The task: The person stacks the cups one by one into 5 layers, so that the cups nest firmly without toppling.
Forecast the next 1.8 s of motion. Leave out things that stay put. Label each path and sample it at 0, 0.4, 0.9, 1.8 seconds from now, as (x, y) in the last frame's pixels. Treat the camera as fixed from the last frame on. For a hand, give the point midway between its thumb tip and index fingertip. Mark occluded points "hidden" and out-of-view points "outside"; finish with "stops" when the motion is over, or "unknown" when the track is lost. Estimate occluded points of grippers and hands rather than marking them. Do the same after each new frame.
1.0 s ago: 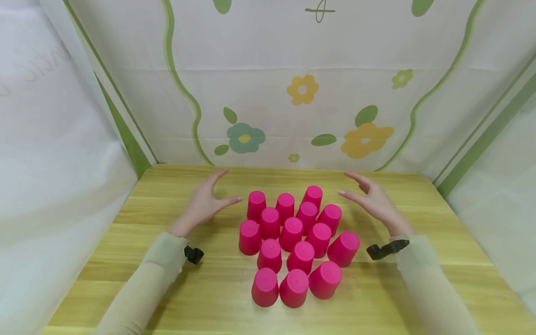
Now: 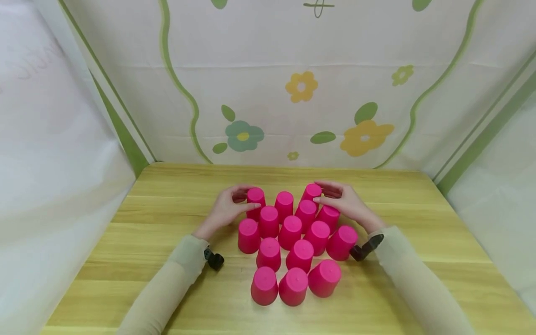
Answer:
pink plastic cup: (255, 202) (248, 189) (245, 177) (245, 177)
pink plastic cup: (312, 195) (311, 195) (312, 195) (320, 183)
left hand: (256, 197) (246, 182) (242, 170) (243, 170)
right hand: (317, 191) (316, 192) (316, 193) (329, 174)

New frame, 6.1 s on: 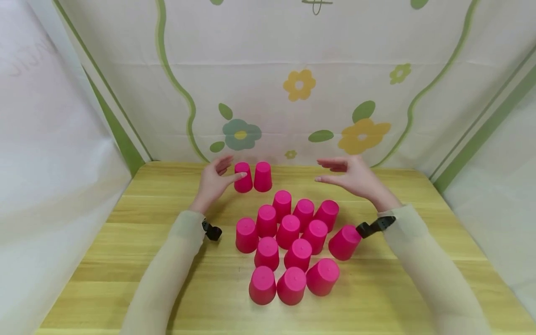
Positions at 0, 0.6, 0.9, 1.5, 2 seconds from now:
left hand: (238, 163) (271, 179) (282, 195) (288, 203) (289, 204)
right hand: (319, 171) (333, 197) (333, 206) stops

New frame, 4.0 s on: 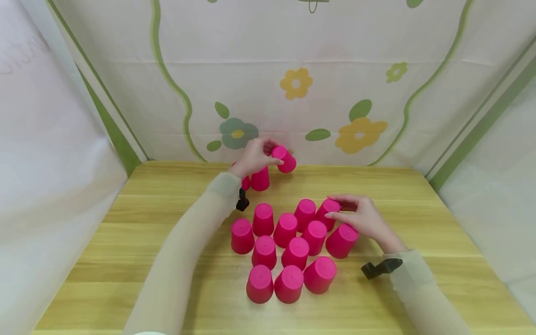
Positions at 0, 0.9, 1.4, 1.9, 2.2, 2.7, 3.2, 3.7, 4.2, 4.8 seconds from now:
pink plastic cup: (284, 160) (279, 176) stops
pink plastic cup: (328, 213) (328, 213) (328, 214) (328, 213) (328, 213) (328, 213) (330, 200) (319, 173) (301, 177) (297, 178)
left hand: (281, 153) (282, 169) (281, 161) (266, 161) (255, 178) (262, 206) (262, 213) stops
right hand: (329, 208) (329, 208) (329, 208) (329, 208) (330, 208) (330, 207) (335, 192) (322, 164) (301, 169) (300, 165)

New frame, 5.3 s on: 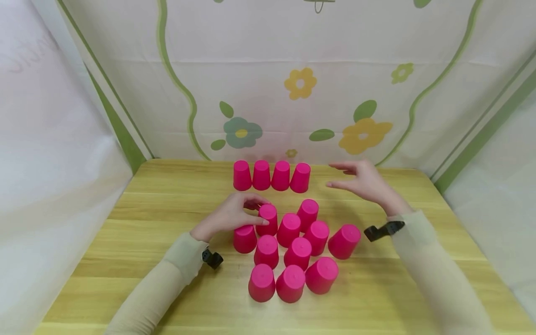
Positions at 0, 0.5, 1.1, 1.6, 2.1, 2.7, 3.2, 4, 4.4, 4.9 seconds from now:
pink plastic cup: (344, 241) (344, 241) (344, 241) (342, 222) (331, 198) (321, 179) stops
right hand: (329, 175) (343, 211) (350, 237) (350, 216) (337, 191) (325, 172) (325, 170) (324, 185) (312, 203) (308, 207)

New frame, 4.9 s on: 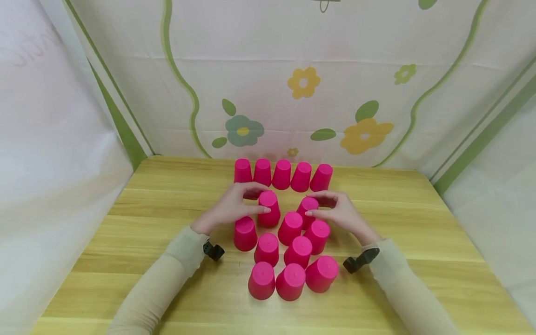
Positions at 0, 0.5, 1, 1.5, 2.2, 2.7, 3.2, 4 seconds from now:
pink plastic cup: (268, 209) (259, 166) (254, 149) stops
pink plastic cup: (307, 211) (308, 211) (308, 211) (308, 211) (308, 210) (316, 192) (326, 169) (322, 154)
left hand: (270, 201) (258, 157) (254, 138) (251, 142) (248, 142) (238, 160) (235, 186) (241, 223)
right hand: (309, 206) (308, 206) (309, 206) (309, 206) (309, 206) (321, 184) (332, 161) (327, 144)

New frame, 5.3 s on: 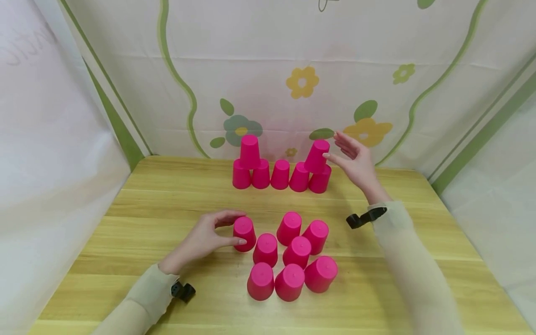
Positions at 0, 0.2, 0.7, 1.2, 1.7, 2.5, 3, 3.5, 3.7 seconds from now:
pink plastic cup: (245, 234) (244, 234) (244, 233) (243, 230) (241, 228) (246, 205) (261, 183) (268, 143) (270, 132)
left hand: (243, 229) (245, 230) (245, 228) (243, 226) (241, 224) (244, 202) (256, 177) (262, 135) (265, 122)
right hand: (332, 143) (337, 148) (336, 174) (323, 206) (318, 223) (318, 230) stops

